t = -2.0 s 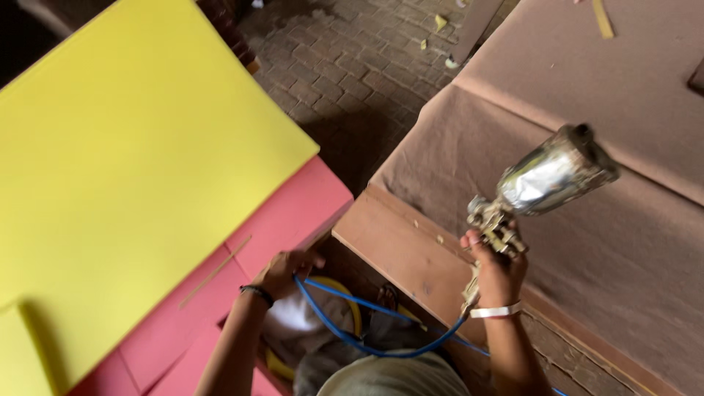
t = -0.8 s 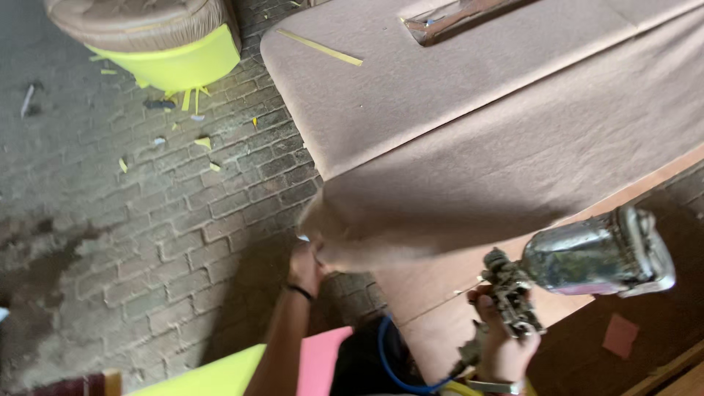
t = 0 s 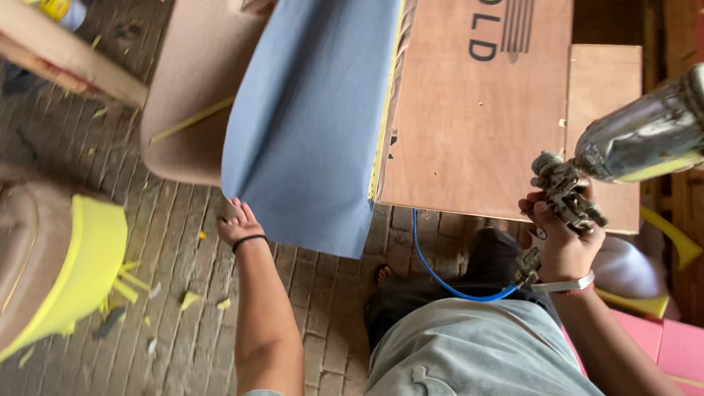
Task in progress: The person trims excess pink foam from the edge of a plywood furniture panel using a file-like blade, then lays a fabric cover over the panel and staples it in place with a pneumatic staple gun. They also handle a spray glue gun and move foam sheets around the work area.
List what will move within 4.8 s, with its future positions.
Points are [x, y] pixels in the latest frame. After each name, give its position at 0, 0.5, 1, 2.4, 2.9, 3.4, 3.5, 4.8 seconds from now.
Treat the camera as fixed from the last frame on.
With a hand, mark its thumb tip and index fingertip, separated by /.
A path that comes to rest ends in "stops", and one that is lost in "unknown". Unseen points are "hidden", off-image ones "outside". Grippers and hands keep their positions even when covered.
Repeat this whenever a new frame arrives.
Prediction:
metal spray glue gun: [616, 160] [591, 156] [608, 214] [545, 294] [559, 301] [549, 274] [549, 271] [475, 194]
blue air hose: [445, 286] [418, 282] [399, 320] [412, 368] [418, 375] [376, 310] [372, 307] [293, 216]
beige fabric cover with blue backing: [313, 116] [326, 79] stops
left hand: [211, 207]/[221, 193] [431, 246]/[440, 262] [379, 312]/[362, 298] [405, 369]/[384, 338] [409, 371]/[390, 342] [388, 340]/[372, 314] [382, 335]/[366, 310] [328, 260]/[322, 252]
right hand: [538, 205]/[554, 181] [504, 192]/[528, 169] [517, 247]/[545, 223] [498, 335]/[529, 307] [505, 341]/[541, 316] [487, 314]/[528, 292] [483, 309]/[525, 287] [428, 224]/[453, 203]

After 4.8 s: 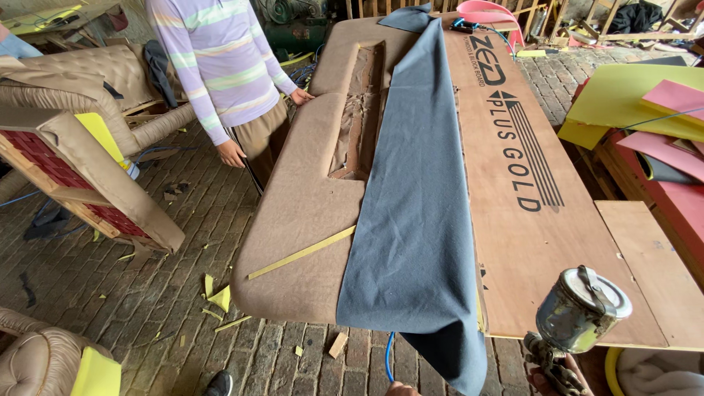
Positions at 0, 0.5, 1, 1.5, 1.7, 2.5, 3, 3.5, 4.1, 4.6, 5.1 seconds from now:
metal spray glue gun: [572, 330] [640, 362] outside outside outside outside outside outside outside outside outside
blue air hose: [388, 361] [426, 382] outside outside outside outside outside outside outside outside outside
right hand: [533, 365]/[549, 341] outside/[610, 372] outside outside outside outside outside outside outside outside outside

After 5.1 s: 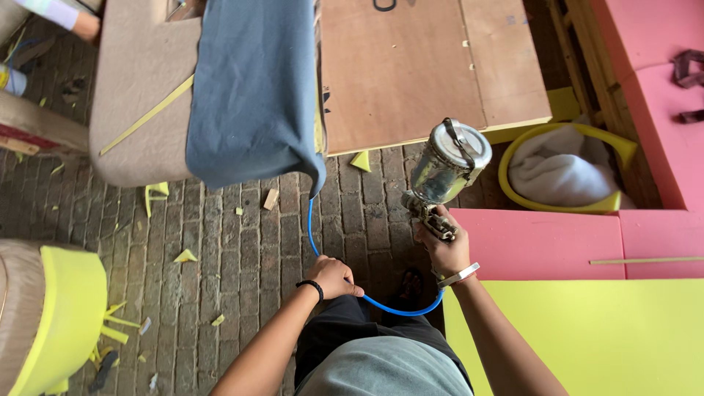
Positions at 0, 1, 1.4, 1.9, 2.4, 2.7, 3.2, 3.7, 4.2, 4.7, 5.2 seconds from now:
metal spray glue gun: [443, 178] outside outside outside outside outside outside outside outside outside outside
blue air hose: [365, 297] [508, 279] [564, 254] outside [634, 75] outside outside outside outside outside outside
left hand: [362, 297]/[347, 289] [484, 266]/[482, 261] [521, 214]/[520, 212] [602, 178]/[606, 174] [633, 77]/[635, 74] outside outside outside outside outside outside
right hand: [418, 226]/[427, 204] outside outside outside outside outside outside outside outside outside outside

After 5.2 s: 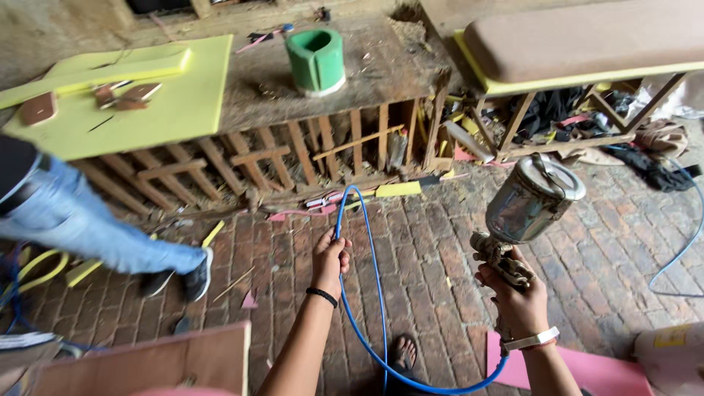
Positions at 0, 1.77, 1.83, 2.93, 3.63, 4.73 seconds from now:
blue air hose: [347, 215] [319, 337] [319, 337] [319, 337] hidden hidden
left hand: [342, 240]/[343, 229] [344, 149]/[335, 156] [340, 164]/[332, 170] outside outside unknown

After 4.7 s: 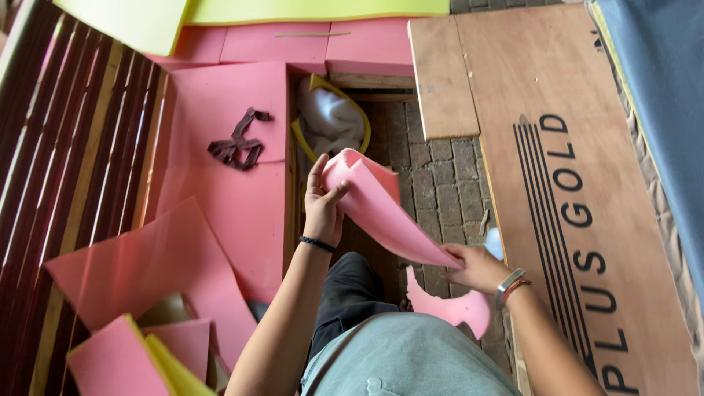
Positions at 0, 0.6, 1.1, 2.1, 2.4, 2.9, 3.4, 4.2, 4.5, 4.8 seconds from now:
long pink foam strip: [391, 220] [349, 48] outside outside outside outside outside [493, 25] stops
left hand: [345, 183]/[325, 155] [324, 64]/[314, 44] [356, 21]/[374, 27] [455, 1]/[460, 2] outside [493, 9]/[500, 7] [504, 43]/[508, 49] [537, 71]/[540, 75] stops
right hand: [441, 278]/[436, 249] [374, 114]/[379, 114] [369, 50]/[368, 51] [341, 84]/[351, 104] [348, 59]/[361, 77] [408, 20]/[422, 33] [388, 52]/[389, 68] [428, 60]/[426, 71] stops

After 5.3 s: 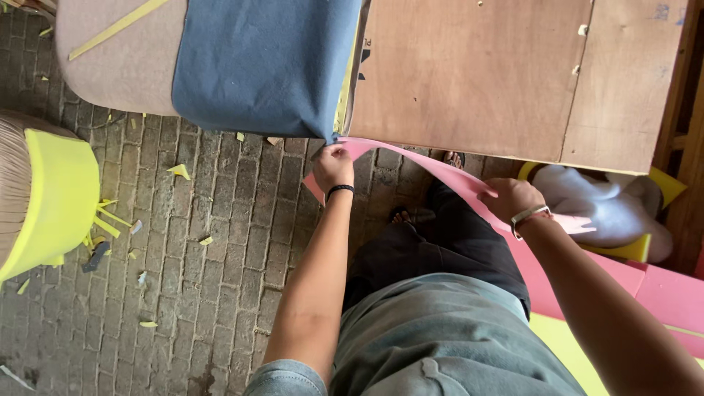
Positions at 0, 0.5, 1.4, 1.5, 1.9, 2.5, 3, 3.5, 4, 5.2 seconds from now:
long pink foam strip: [438, 171] [445, 182] [456, 177] [457, 176] [467, 178] [485, 183] [497, 184] [503, 190] [498, 196] [485, 200]
left hand: [344, 146]/[343, 142] [367, 145]/[366, 146] [426, 181]/[429, 168] [432, 185]/[437, 172] [441, 185]/[446, 169] [488, 218]/[510, 188] [503, 226]/[523, 190] [504, 230]/[529, 193] [559, 245]/[591, 204] [585, 248]/[630, 212]
right hand: [477, 194]/[483, 184] [473, 199]/[481, 187] [487, 193]/[500, 196] [489, 192]/[500, 195] [533, 207]/[548, 203] [550, 205]/[566, 209] [629, 224]/[629, 222] [608, 222]/[609, 212] [606, 213]/[608, 213] [685, 272]/[679, 269]

